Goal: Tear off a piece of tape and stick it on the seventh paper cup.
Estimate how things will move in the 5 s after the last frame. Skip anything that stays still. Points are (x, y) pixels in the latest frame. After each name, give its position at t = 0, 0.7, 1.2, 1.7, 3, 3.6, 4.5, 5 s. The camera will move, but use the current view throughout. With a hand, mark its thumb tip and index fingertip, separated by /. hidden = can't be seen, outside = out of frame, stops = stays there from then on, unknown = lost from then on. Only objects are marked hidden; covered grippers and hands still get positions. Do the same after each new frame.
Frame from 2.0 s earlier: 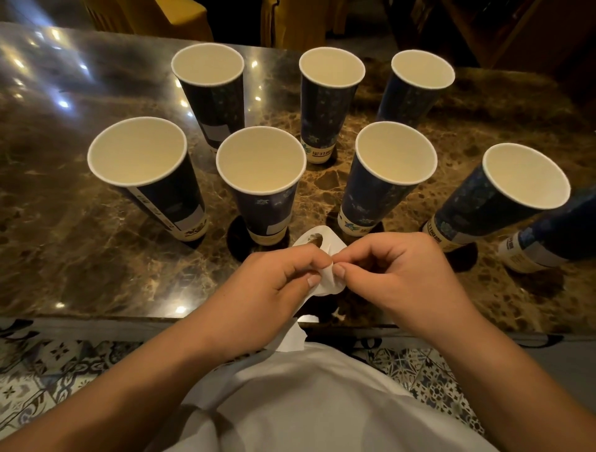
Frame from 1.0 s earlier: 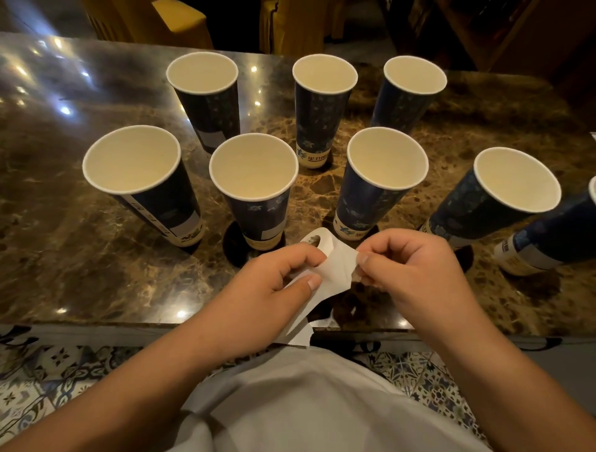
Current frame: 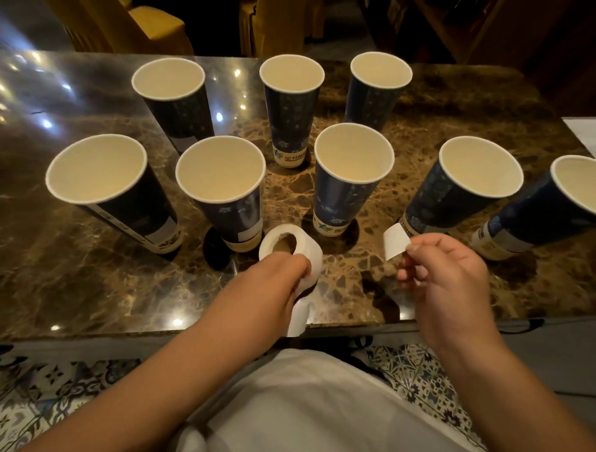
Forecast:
piece of white tape: (396, 240) (321, 256) (322, 277) (328, 158) outside (325, 35) (339, 32) (318, 38)
blue paper cup: (292, 110) (292, 110) (292, 110) (292, 110) outside (282, 41) (319, 38) (325, 15)
left hand: (302, 289)/(308, 275) (314, 241)/(312, 280) (321, 278)/(311, 295) (307, 155)/(311, 163) outside outside outside (331, 38)/outside
right hand: (404, 245)/(401, 250) (335, 272)/(338, 260) (325, 261)/(321, 218) (344, 140)/(339, 143) (312, 25)/outside (308, 70)/(338, 40) (347, 35)/(311, 47) (343, 47)/(333, 37)

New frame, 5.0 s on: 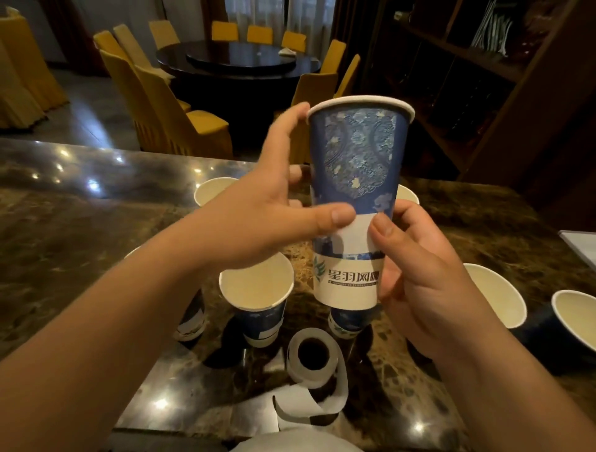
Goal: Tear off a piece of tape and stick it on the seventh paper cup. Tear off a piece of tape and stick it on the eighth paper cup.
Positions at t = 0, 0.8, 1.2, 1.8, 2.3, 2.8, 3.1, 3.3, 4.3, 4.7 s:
white tape roll: (313, 358) (313, 358) (313, 358) (313, 358) (322, 359) (329, 377) (329, 382) (327, 389) (323, 375) (323, 374)
piece of white tape: (354, 234) (306, 246) (304, 252) (304, 256) stops
blue paper cup: (356, 200) (311, 218) (305, 227) stops
left hand: (361, 226)/(321, 95) (318, 218)/(319, 162) (311, 223)/(310, 176) (390, 229)/(393, 180) (354, 402)/(332, 359) (328, 399)/(326, 340) (322, 409)/(330, 360) (329, 406)/(325, 367) (318, 377)/(331, 381) (337, 398)/(342, 393)
right hand: (368, 223)/(359, 201) (376, 226)/(388, 189) (406, 292)/(402, 248) (404, 353)/(392, 312) (355, 397)/(337, 366) (351, 378)/(344, 369) (350, 378)/(363, 349) (344, 383)/(361, 345) (328, 391)/(340, 361) (338, 390)/(338, 380)

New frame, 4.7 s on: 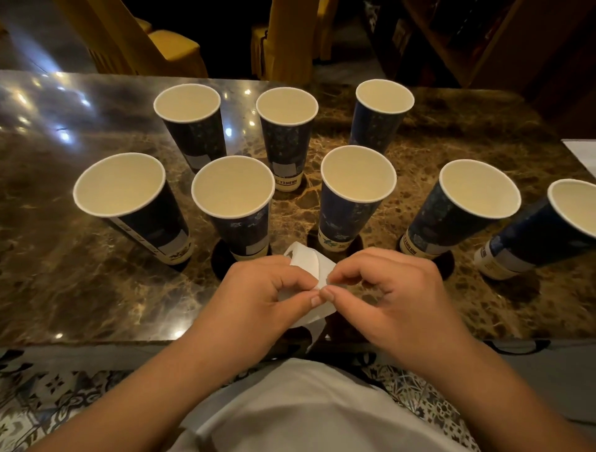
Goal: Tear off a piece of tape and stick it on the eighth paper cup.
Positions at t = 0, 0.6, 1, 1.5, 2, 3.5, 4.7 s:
white tape roll: (308, 272) (314, 265) (311, 265) (318, 278) (319, 274) hidden (346, 263)
piece of white tape: hidden hidden hidden (360, 272) (414, 274) (514, 239) (540, 129)
blue paper cup: (379, 116) (379, 116) (379, 116) (379, 116) (379, 116) (379, 116) (384, 128)
left hand: (324, 293)/(329, 290) (325, 297)/(340, 293) (324, 291)/(337, 290) (321, 285)/(330, 292) (333, 293)/(333, 298) (509, 250)/(505, 247) (403, 104)/(408, 89)
right hand: (323, 285)/(324, 277) (325, 287)/(318, 288) (329, 280)/(319, 286) (369, 274)/(361, 278) (425, 281)/(420, 282) (521, 264)/(517, 243) (547, 140)/(559, 121)

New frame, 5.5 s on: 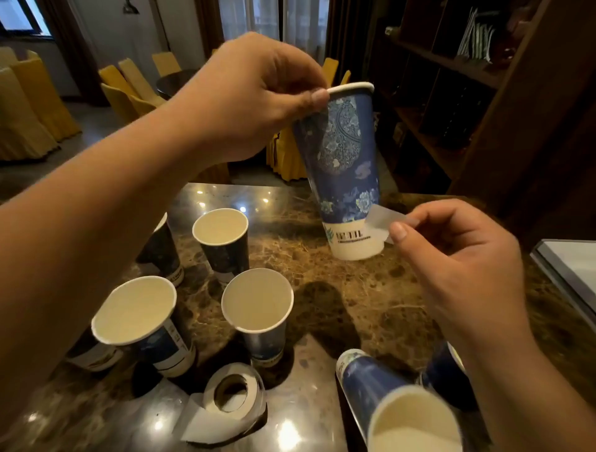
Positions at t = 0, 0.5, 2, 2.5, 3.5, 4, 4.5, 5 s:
piece of white tape: (385, 222) (354, 253) (351, 264) (347, 296) (332, 313) stops
blue paper cup: (342, 171) (318, 244) (349, 245) (362, 249) (347, 284) stops
blue paper cup: (396, 410) (424, 425) (424, 425) (424, 425) outside (352, 384) (359, 357) (357, 350)
left hand: (323, 91)/(339, 84) (322, 162)/(330, 162) (361, 284)/(344, 208) (341, 297)/(350, 220) outside/(384, 406) (366, 434)/(345, 363) outside/(327, 390) (248, 439)/(236, 421)
right hand: (391, 225)/(397, 225) (353, 253)/(361, 254) (370, 255)/(346, 224) (341, 294)/(367, 233) (326, 314)/(362, 273) (366, 364)/(376, 303) (331, 389)/(379, 317) (335, 388)/(380, 327)

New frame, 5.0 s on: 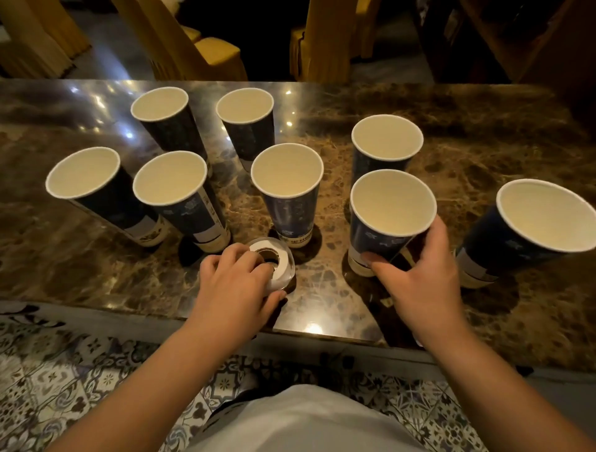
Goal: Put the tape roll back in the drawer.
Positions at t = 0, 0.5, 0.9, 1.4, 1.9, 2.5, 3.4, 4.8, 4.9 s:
white tape roll: (268, 263) (262, 275) (253, 290) (236, 296) (264, 340) (467, 448) (570, 449) outside (589, 427)
white drawer with black handle: hidden (487, 367) (487, 367) (487, 367) (487, 367) (487, 367) (487, 367) outside outside
left hand: (281, 296)/(270, 283) (259, 281)/(269, 272) (251, 308)/(267, 285) (232, 284)/(256, 293) (265, 317)/(277, 348) (472, 427)/outside (525, 404)/(528, 415) outside/(471, 402) outside/(432, 390)
right hand: (362, 254)/(413, 201) (279, 309)/(279, 290) (257, 290)/(257, 275) (222, 319)/(245, 284) (253, 371)/(277, 339) (458, 447)/(455, 416) outside/(585, 426) (568, 446)/outside (559, 440)/(595, 396)

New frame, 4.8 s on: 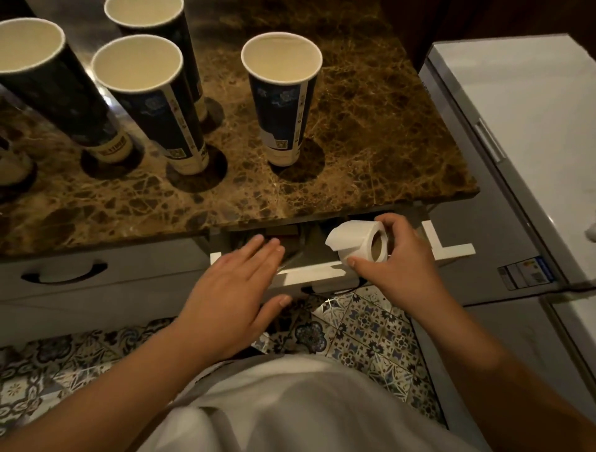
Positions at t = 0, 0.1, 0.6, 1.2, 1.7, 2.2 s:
white tape roll: (361, 242) (357, 240) (328, 249) (298, 243) hidden hidden
white drawer with black handle: (333, 277) (332, 277) (333, 285) (334, 277) (323, 248) (318, 235)
left hand: (286, 292)/(280, 250) (277, 294)/(263, 257) (277, 315)/(269, 257) (280, 312)/(265, 258) (246, 267)/(236, 211) (243, 239)/(236, 205)
right hand: (347, 258)/(372, 221) (343, 257)/(367, 219) (317, 261)/(341, 231) (321, 265)/(341, 218) (347, 249)/(354, 190) (341, 228)/(353, 192)

